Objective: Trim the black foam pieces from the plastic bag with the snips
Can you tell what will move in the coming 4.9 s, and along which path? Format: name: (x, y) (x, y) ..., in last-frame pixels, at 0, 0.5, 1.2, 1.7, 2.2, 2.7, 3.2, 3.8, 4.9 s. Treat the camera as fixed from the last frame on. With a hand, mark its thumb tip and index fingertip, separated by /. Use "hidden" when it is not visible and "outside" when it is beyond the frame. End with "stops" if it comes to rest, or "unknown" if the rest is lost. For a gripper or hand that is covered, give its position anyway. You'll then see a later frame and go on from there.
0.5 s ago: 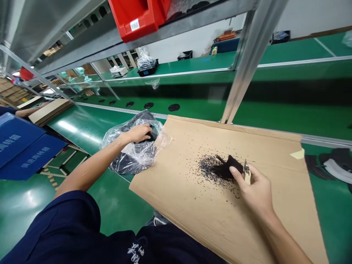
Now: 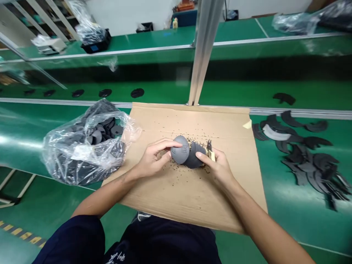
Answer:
cream-handled snips: (211, 153) (207, 154) (204, 159) (206, 163) (201, 166) (201, 160) (204, 162) (197, 152) (193, 159)
curved black foam piece: (196, 155) (194, 158) (191, 162) (192, 162) (189, 164) (184, 169) (189, 163) (181, 151) (180, 159)
black foam disc: (180, 149) (184, 153) (184, 159) (181, 157) (179, 160) (179, 164) (183, 159) (175, 148) (176, 156)
left hand: (173, 150)/(183, 147) (185, 156)/(189, 139) (184, 160)/(194, 148) (186, 161)/(188, 152) (184, 162)/(186, 154) (182, 162)/(185, 161) (183, 164)/(192, 160) (178, 152)/(182, 144) (177, 155)/(186, 151)
right hand: (195, 151)/(197, 152) (192, 152)/(195, 155) (189, 155)/(192, 153) (190, 160)/(192, 159) (190, 163)/(188, 160) (186, 162)/(187, 158) (187, 162)/(191, 161) (191, 158)/(190, 144) (192, 160)/(188, 149)

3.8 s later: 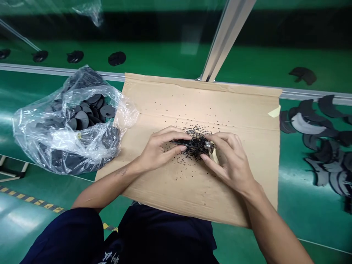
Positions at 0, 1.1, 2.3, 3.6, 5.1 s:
cream-handled snips: (211, 149) (205, 156) (210, 153) (213, 151) (210, 154)
curved black foam piece: (189, 144) (188, 154) (188, 152) (189, 151) (143, 58)
black foam disc: (183, 142) (183, 153) (183, 149) (180, 148) (141, 59)
left hand: (188, 148)/(193, 139) (185, 151)/(198, 148) (185, 153)/(191, 148) (186, 153)/(189, 142) (284, 74)/(286, 67)
right hand: (202, 155)/(203, 138) (202, 156)/(199, 144) (206, 155)/(204, 146) (208, 151)/(207, 142) (211, 155)/(209, 144)

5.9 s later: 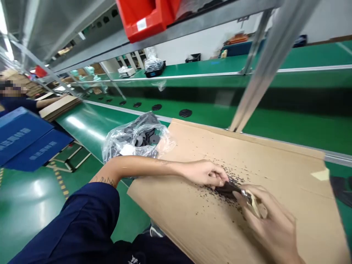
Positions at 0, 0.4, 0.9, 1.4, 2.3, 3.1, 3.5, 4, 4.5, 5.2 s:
cream-handled snips: (253, 202) (246, 198) (256, 191) (264, 185) (263, 191) (245, 202) (240, 206) (236, 206) (236, 200) (235, 201)
curved black foam piece: (228, 189) (222, 187) (230, 187) (237, 186) (248, 191) (226, 186) (217, 183) (216, 186) (212, 184) (206, 184)
black foam disc: hidden hidden (168, 144) (230, 175) (232, 179) (217, 180) (208, 178) (208, 181) (204, 180) (200, 181)
left hand: (222, 181)/(227, 183) (155, 139)/(156, 141) (166, 143)/(172, 138) (218, 158)/(216, 158) (222, 176)/(215, 172) (220, 189)/(227, 179) (220, 188)/(226, 183) (218, 193)/(222, 188) (218, 200)/(223, 188) (215, 186)/(219, 192)
right hand: (238, 190)/(239, 187) (229, 188)/(233, 184) unknown

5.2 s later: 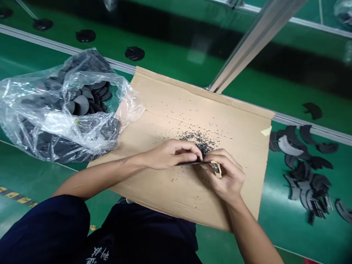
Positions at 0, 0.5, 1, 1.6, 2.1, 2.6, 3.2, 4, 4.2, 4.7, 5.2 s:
cream-handled snips: (216, 169) (206, 163) (209, 165) (227, 175) (204, 167) (213, 166) (198, 161) (205, 159) (247, 163) (231, 154) (230, 158)
curved black foam piece: (193, 162) (183, 158) (182, 164) (187, 160) (183, 170) (172, 154) (174, 70) (162, 62) stops
black foam disc: (186, 161) (177, 156) (177, 161) (177, 155) (176, 163) (164, 149) (170, 68) (160, 61) stops
curved black foam piece: (312, 109) (312, 109) (312, 109) (312, 109) (312, 109) (312, 109) (312, 109) (303, 111) (259, 124) (216, 148) (215, 151)
left hand: (199, 159)/(202, 162) (189, 162)/(197, 155) (191, 166)/(197, 158) (179, 152)/(194, 153) (190, 167)/(193, 160) (182, 153)/(188, 145) (194, 77)/(187, 78) (304, 105)/(303, 106) (270, 113)/(257, 111) (118, 98)/(116, 98) (116, 91)/(112, 82)
right hand: (200, 161)/(202, 163) (203, 160)/(200, 154) (202, 160)/(199, 160) (208, 168)/(206, 165) (204, 160)/(200, 157) (209, 161)/(205, 156) (203, 162)/(202, 160) (211, 161)/(208, 158) (237, 154)/(253, 141) (216, 149)/(217, 148) (216, 152)/(216, 152)

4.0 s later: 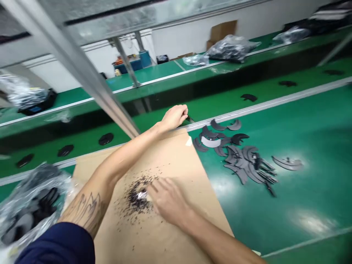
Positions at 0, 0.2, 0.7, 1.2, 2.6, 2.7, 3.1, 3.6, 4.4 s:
cream-handled snips: (145, 195) (161, 180) (146, 181) (147, 184) (142, 194) (139, 201) (136, 208) (134, 207) (130, 212)
curved black foam piece: (188, 119) (153, 148) (141, 179) (140, 182) (133, 198) (132, 202) (125, 210) (123, 209) (120, 234)
black foam disc: hidden hidden hidden hidden (122, 202) (123, 204) (110, 214) (107, 214) (110, 233)
left hand: (184, 117)/(185, 116) (147, 141)/(144, 142) (47, 193)/(46, 193) (52, 185)/(48, 179) (120, 204)/(125, 199) (119, 207)/(124, 198) (112, 217)/(112, 206) (113, 218)/(115, 202) (118, 224)/(123, 218)
right hand: (152, 192)/(148, 191) (150, 177)/(154, 161) (131, 185)/(141, 181) (132, 188)/(141, 185) (128, 201)/(133, 191) (128, 203)/(129, 199) (128, 209)/(120, 210) (122, 211)/(121, 210) (118, 220)/(121, 215)

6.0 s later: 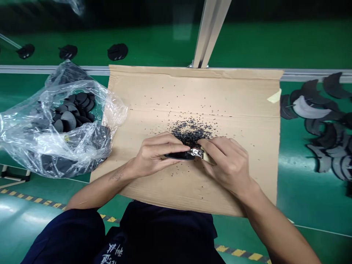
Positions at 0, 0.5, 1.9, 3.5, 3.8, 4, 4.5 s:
cream-handled snips: (201, 154) (201, 155) (202, 154) (243, 176) stops
curved black foam piece: (181, 155) (183, 156) (187, 157) (132, 51) stops
black foam disc: (176, 155) (178, 156) (180, 153) (130, 52) stops
small black foam strip: hidden hidden hidden outside (308, 200) (218, 193) (174, 147)
left hand: (185, 159)/(196, 147) (185, 160)/(195, 149) (178, 151)/(196, 148) unknown
right hand: (201, 146)/(196, 143) (204, 145)/(197, 144) (210, 143)/(202, 142) outside (326, 200)/(314, 196) (220, 198)/(216, 191) (320, 154)/(336, 165)

